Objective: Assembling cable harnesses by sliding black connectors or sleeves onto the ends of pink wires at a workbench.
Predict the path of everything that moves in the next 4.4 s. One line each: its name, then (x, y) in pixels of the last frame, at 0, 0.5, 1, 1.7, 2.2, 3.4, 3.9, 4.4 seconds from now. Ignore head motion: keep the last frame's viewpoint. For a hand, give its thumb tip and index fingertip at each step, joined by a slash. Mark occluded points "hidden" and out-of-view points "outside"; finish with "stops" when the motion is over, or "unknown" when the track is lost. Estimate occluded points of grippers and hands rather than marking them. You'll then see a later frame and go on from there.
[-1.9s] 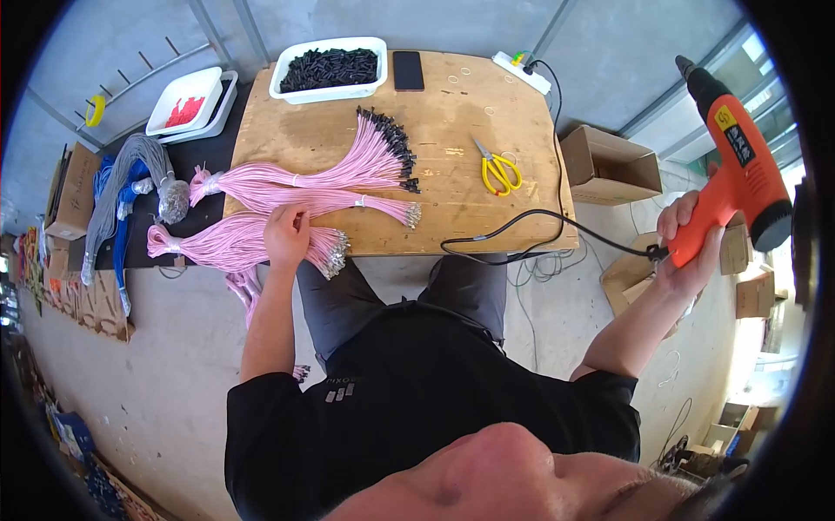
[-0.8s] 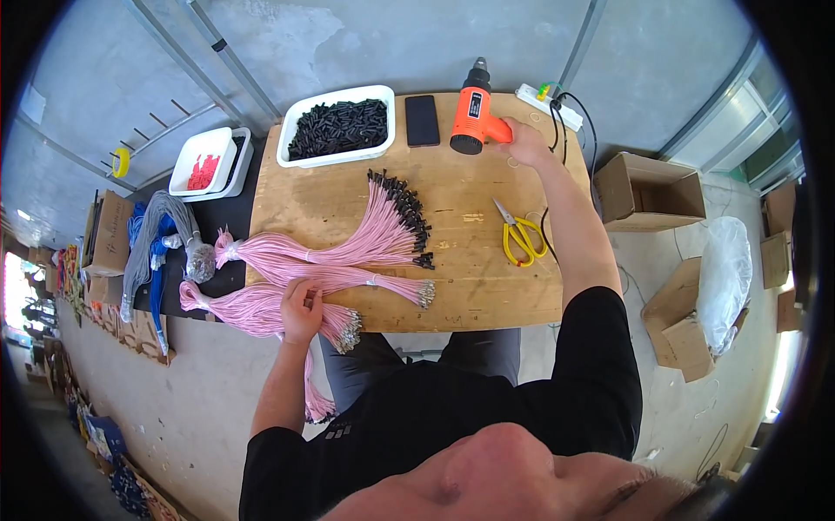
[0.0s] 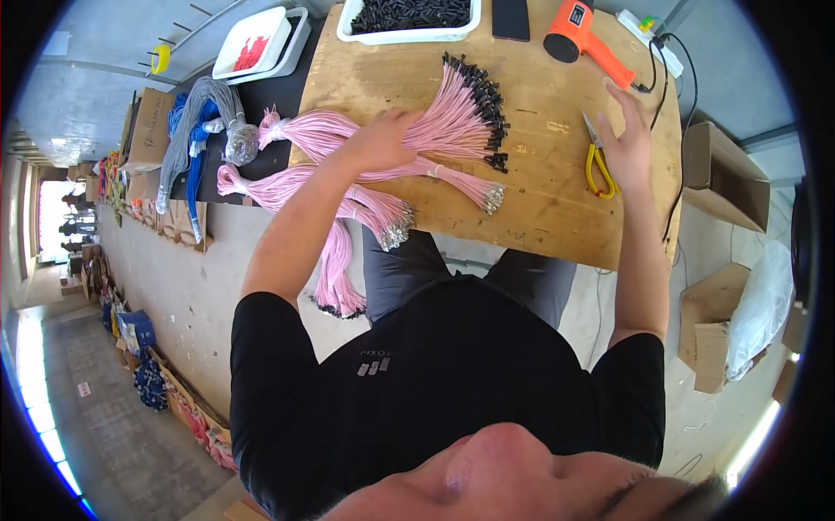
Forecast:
pink wire bundle with black sleeves: (385, 141) (395, 140) (384, 117) (388, 92) (407, 110) (374, 136) stops
left hand: (412, 155)/(419, 108) (420, 149)/(428, 103) (407, 117)/(402, 109) (436, 90)/(432, 85) (461, 115)/(448, 113) (430, 169)/(425, 154) stops
right hand: (603, 116)/(610, 88) (474, 233)/(472, 199) (541, 223)/(546, 200) (542, 226)/(540, 215) (537, 229)/(537, 218) stops

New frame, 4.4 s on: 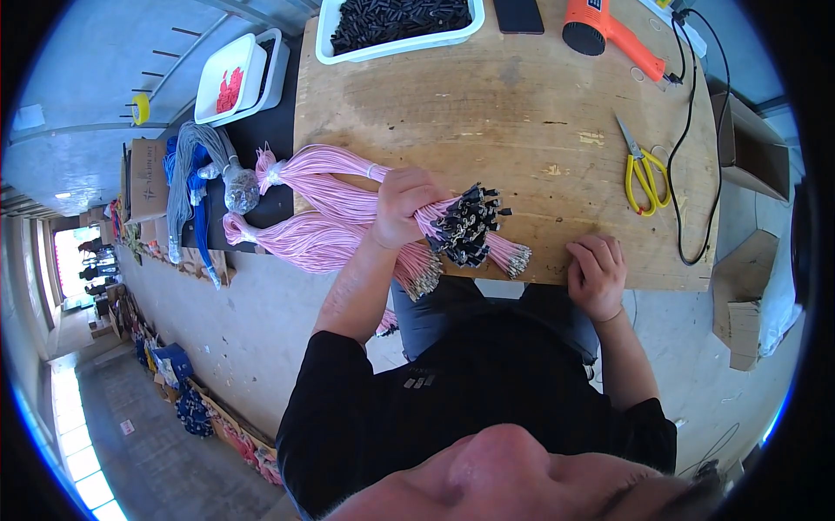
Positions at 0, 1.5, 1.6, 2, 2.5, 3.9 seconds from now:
pink wire bundle with black sleeves: (385, 188) (358, 182) (350, 186) (362, 178) (350, 180) (361, 176)
left hand: (454, 216)/(445, 200) (399, 203)/(389, 200) (381, 196)/(379, 201) (374, 194)/(391, 193) (360, 175)/(368, 183) (406, 176)/(407, 171)

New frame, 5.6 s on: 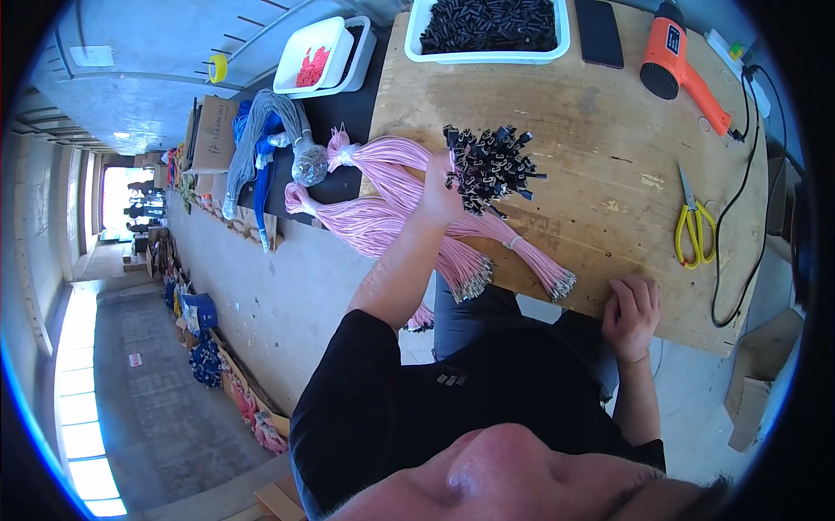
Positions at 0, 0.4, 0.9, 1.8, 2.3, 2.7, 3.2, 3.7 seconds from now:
pink wire bundle with black sleeves: (431, 167) (426, 165) (423, 164) (412, 167) (415, 168) (414, 167) (415, 168) (466, 181)
left hand: (471, 159)/(494, 149) (458, 161)/(486, 138) (481, 196)/(471, 129) (456, 193)/(448, 159) (454, 182)/(443, 168) (452, 186)/(443, 183) (471, 190)/(460, 180) (543, 228)/(545, 166)

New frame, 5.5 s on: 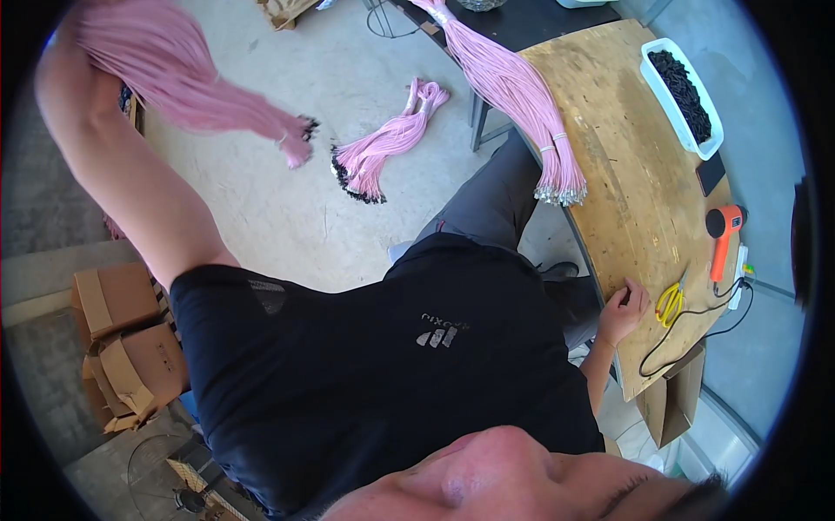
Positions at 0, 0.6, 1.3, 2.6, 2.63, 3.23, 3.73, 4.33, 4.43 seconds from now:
pink wire bundle with metal terminals: (506, 86) (506, 86) (507, 83) (596, 121) (597, 121) (605, 112) (602, 120) (613, 124) (598, 117)
right hand: (626, 290)/(628, 280) (629, 292)/(630, 283) (545, 189)/(581, 156) (641, 211)/(643, 208) (636, 209)/(639, 206) (622, 214)/(626, 205) (597, 244)/(605, 226) (665, 209)/(681, 189) (657, 210)/(666, 194)

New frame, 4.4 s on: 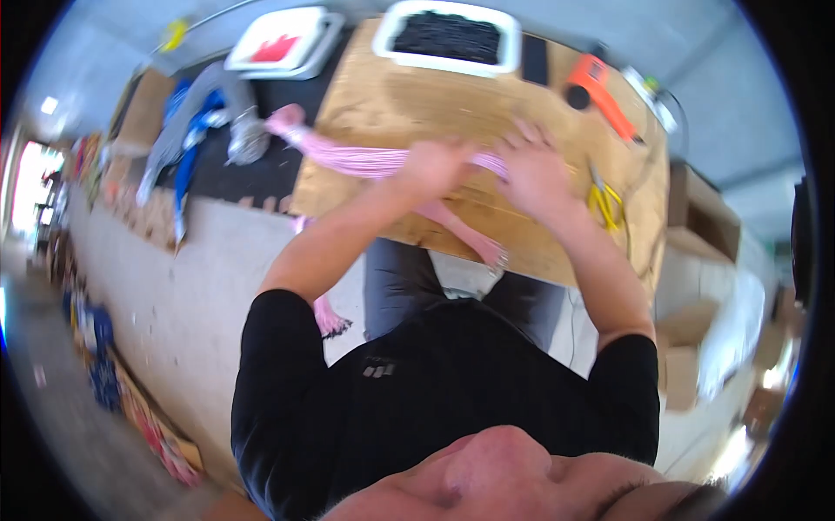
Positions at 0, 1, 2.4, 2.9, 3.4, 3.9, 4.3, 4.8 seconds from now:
pink wire bundle with metal terminals: (391, 164) (382, 167) (386, 154) (383, 157) (379, 155) (384, 153) (391, 158) (409, 162)
left hand: (480, 169)/(477, 156) (468, 193)/(459, 168) (417, 172)/(411, 143) (382, 173)/(377, 146) (374, 167)/(369, 142) (329, 162)/(331, 133) (321, 133)/(326, 123) (312, 139)/(317, 137)
right hand: (513, 172)/(507, 151) (515, 197)/(515, 181) (517, 174)/(516, 164) (519, 174)/(520, 167) (520, 175)/(519, 166) (524, 182)/(521, 176) (517, 200)/(514, 194) (530, 195)/(520, 187)

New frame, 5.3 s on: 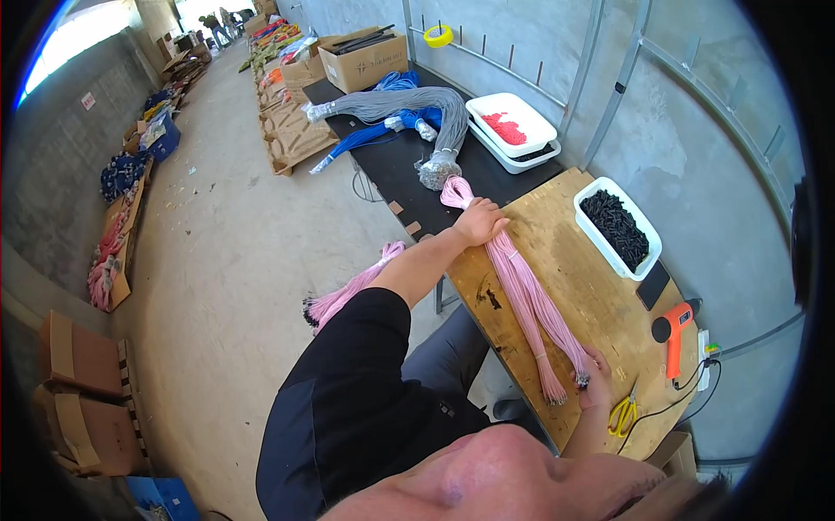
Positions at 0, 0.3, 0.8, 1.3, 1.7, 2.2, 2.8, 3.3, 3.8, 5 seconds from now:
left hand: (505, 222)/(500, 222) (508, 215)/(498, 216) (531, 308)/(539, 299) (522, 346)/(540, 332) (569, 342)/(592, 317) (579, 351)/(576, 337) (586, 359)/(587, 346) (580, 355)/(579, 345) (576, 347)/(577, 341) (586, 347)/(585, 331)
right hand: (584, 357)/(582, 349) (577, 361)/(582, 352) (592, 350)/(596, 343) (596, 347)/(600, 340) (596, 346)/(599, 338) (606, 338)/(616, 333) (606, 334)/(620, 320) (606, 333)/(607, 318) (586, 340)/(590, 334) (613, 325)/(623, 317)

